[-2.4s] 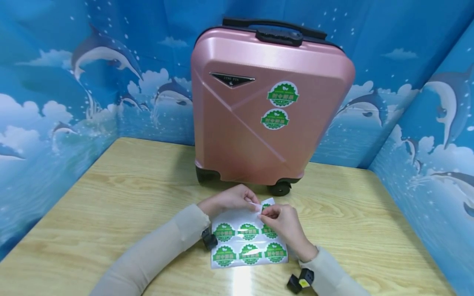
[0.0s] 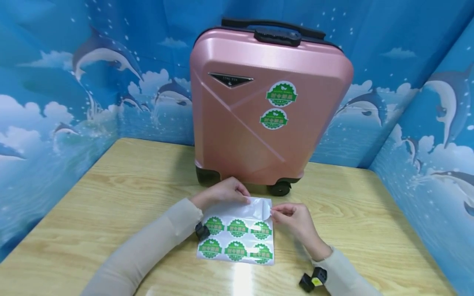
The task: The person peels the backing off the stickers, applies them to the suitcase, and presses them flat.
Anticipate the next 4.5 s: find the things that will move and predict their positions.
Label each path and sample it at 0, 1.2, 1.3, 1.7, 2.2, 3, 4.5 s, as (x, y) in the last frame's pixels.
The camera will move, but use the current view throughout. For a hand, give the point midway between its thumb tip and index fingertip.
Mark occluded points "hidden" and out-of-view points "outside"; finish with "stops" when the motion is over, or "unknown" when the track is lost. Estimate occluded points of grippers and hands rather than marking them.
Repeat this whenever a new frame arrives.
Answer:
round green sticker: (267, 210) (270, 206) (270, 206) (269, 205) (269, 198) (263, 188) (263, 181)
left hand: (249, 202) (247, 203) (247, 203) (248, 203) (249, 194) (258, 186) (262, 186)
right hand: (270, 212) (280, 207) (280, 206) (279, 205) (278, 199) (272, 191) (262, 192)

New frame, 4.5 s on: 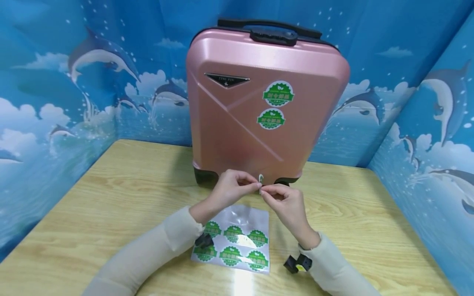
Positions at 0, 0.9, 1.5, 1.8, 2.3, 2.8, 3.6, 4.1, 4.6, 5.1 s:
round green sticker: (261, 181) (261, 181) (260, 180) (259, 177) (262, 168) (262, 160) (264, 150) (264, 147) (265, 143) (265, 142)
left hand: (260, 186) (253, 182) (252, 180) (250, 177) (251, 168) (249, 163) (251, 151) (252, 149) (253, 146) (254, 145)
right hand: (260, 192) (274, 183) (272, 181) (270, 179) (274, 171) (274, 164) (275, 153) (275, 150) (276, 146) (276, 145)

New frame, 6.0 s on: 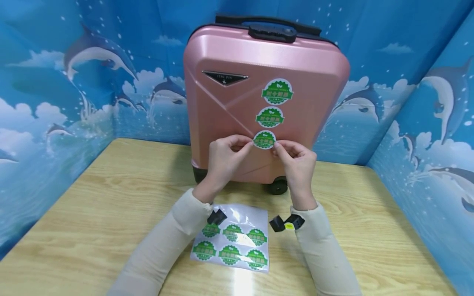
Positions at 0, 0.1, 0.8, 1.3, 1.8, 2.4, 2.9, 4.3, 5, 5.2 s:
left hand: (253, 142) (253, 142) (253, 141) (253, 140) (252, 139) (251, 140) (252, 141) (266, 139) stops

